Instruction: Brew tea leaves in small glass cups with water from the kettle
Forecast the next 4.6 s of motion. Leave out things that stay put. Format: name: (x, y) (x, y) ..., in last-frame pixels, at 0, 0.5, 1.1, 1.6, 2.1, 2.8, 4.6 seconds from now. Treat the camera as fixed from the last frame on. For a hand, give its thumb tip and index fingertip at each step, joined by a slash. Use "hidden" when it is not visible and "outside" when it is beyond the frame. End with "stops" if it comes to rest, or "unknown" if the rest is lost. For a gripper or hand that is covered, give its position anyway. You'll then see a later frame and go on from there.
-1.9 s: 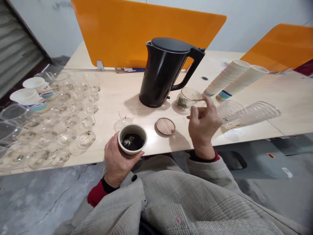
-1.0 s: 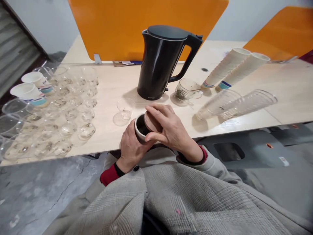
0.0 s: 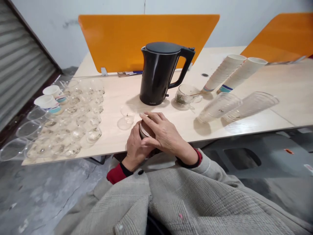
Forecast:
beige ceramic tea canister: (144, 133) (151, 135) (125, 88) (124, 96) (125, 96) stops
round wooden lid: (147, 128) (152, 125) (124, 77) (122, 87) (124, 87) stops
left hand: (159, 140)/(141, 120) (159, 141)/(138, 116) (137, 136)/(135, 130) (139, 138)/(137, 132) (129, 127)/(123, 117) (131, 123)/(122, 112) (129, 132)/(126, 124)
right hand: (140, 143)/(139, 114) (147, 143)/(150, 106) (119, 88)/(128, 65) (119, 96)/(127, 79) (123, 96)/(128, 80) (140, 110)/(134, 102) unknown

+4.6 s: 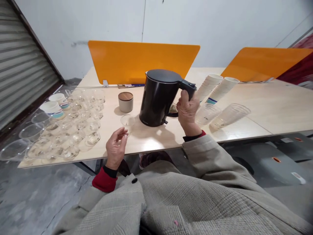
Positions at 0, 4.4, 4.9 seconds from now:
left hand: (127, 135)/(124, 129) (157, 146)/(151, 126) (158, 146)/(155, 129)

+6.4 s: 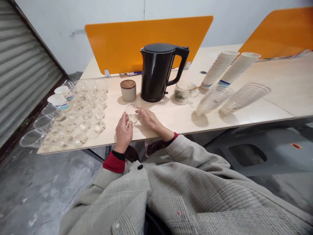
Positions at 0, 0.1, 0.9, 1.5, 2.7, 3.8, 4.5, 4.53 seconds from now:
right hand: (139, 108)/(133, 110) (139, 108)/(134, 109) (140, 117)/(142, 109) stops

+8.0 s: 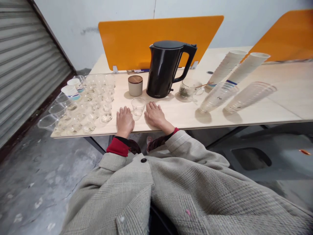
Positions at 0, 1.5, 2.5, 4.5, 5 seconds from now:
long gold spoon: (198, 87) (198, 87) (198, 87) (216, 69) (160, 92)
left hand: (130, 114)/(129, 109) (130, 114)/(129, 109) (130, 114)/(129, 108) (134, 115)/(129, 106) (143, 116)/(131, 98)

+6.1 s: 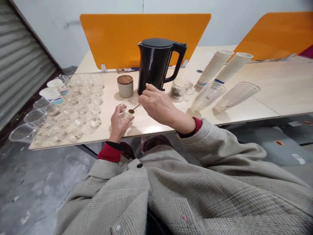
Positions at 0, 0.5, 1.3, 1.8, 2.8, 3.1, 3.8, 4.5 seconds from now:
long gold spoon: (138, 106) (137, 103) (134, 110) (138, 109) (156, 104) (158, 105) (164, 104) (176, 97)
left hand: (133, 117)/(126, 106) (133, 116)/(127, 110) (135, 118)/(128, 110) (135, 119)/(129, 107) (129, 116)/(122, 109) stops
right hand: (141, 100)/(138, 109) (141, 99)/(138, 108) (140, 107)/(138, 113) (144, 109)/(140, 109) (174, 105)/(171, 105) (176, 106)/(173, 107) (182, 107)/(180, 107) (194, 100)/(192, 100)

